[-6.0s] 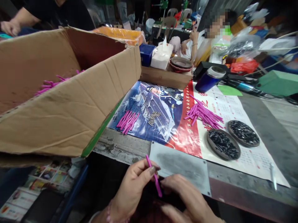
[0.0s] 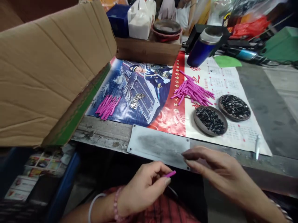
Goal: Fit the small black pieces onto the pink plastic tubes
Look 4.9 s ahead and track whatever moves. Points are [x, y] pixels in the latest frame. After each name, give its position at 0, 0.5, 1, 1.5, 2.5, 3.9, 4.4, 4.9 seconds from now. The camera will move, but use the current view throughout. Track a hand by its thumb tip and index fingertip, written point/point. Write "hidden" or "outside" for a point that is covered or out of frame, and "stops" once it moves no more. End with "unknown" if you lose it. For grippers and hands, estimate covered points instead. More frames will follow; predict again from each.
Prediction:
pink plastic tube: [169, 175] [166, 173] [168, 174] [171, 175] [158, 166] hidden hidden [153, 157]
small black piece: hidden [169, 172] hidden hidden hidden hidden hidden [155, 152]
left hand: [170, 178]/[172, 179] [161, 175]/[165, 178] [163, 173]/[165, 180] [165, 174]/[168, 175] [148, 170]/[159, 166] unknown
right hand: [189, 159]/[184, 159] [172, 166]/[176, 174] [171, 171]/[172, 177] [174, 172]/[178, 181] [160, 150]/[166, 164] [137, 105]/[138, 107] [156, 155]/[148, 150] [165, 160]/[160, 160]

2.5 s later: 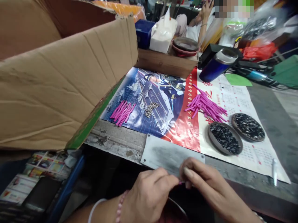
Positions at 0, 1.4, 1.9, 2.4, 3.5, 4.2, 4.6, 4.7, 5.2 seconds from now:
pink plastic tube: [180, 183] hidden hidden [176, 172] [176, 172] [178, 175] [183, 177] [183, 177] [180, 174]
small black piece: hidden hidden hidden [178, 167] [178, 167] [179, 171] [183, 174] [183, 174] [180, 172]
right hand: [183, 166]/[188, 181] [153, 114]/[154, 116] [178, 170]/[172, 164] [191, 178]/[185, 177] [181, 175]/[181, 173] [177, 180]/[179, 176] [181, 180]/[182, 176] [181, 180]/[182, 176] [181, 177]/[179, 179]

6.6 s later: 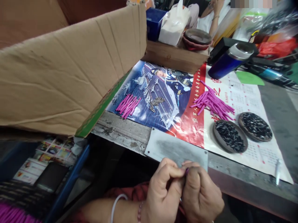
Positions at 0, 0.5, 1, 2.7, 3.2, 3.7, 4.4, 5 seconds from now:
pink plastic tube: [187, 171] [187, 175] hidden [189, 164] [188, 164] [188, 164] [192, 166] [199, 173]
small black piece: hidden hidden hidden [190, 160] [190, 160] [190, 159] [194, 162] [199, 170]
left hand: [181, 177]/[186, 181] [181, 178]/[187, 183] [184, 185]/[195, 187] unknown
right hand: [191, 168]/[182, 173] [193, 169]/[183, 181] [199, 177]/[193, 197] [196, 169]/[191, 156] unknown

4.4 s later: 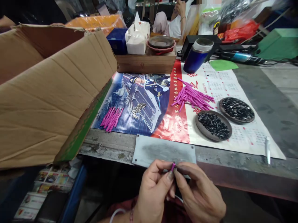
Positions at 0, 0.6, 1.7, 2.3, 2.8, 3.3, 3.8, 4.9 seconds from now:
pink plastic tube: [173, 168] [178, 173] [174, 171] [177, 176] [172, 172] [172, 170] [170, 170] [169, 177]
small black piece: [174, 164] [178, 171] hidden hidden hidden [172, 168] hidden hidden
tiny metal bead: hidden [179, 176] hidden hidden [174, 175] [173, 174] hidden [171, 180]
left hand: [174, 172]/[173, 169] [173, 180]/[177, 180] [169, 176]/[173, 182] [171, 179]/[176, 185] [167, 175]/[174, 179] [164, 176]/[171, 177] [165, 178]/[168, 181] [164, 181]/[168, 181]
right hand: [178, 171]/[176, 169] [180, 179]/[176, 175] [177, 170]/[171, 177] [180, 165]/[179, 190] [174, 175]/[169, 177] [173, 176]/[171, 175] [173, 171]/[166, 177] [168, 179]/[164, 187]

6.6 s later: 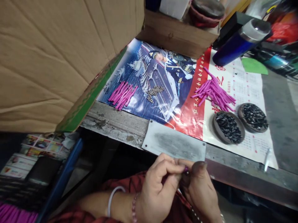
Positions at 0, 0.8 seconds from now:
right hand: [193, 160]/[176, 182] [182, 169]/[182, 171]

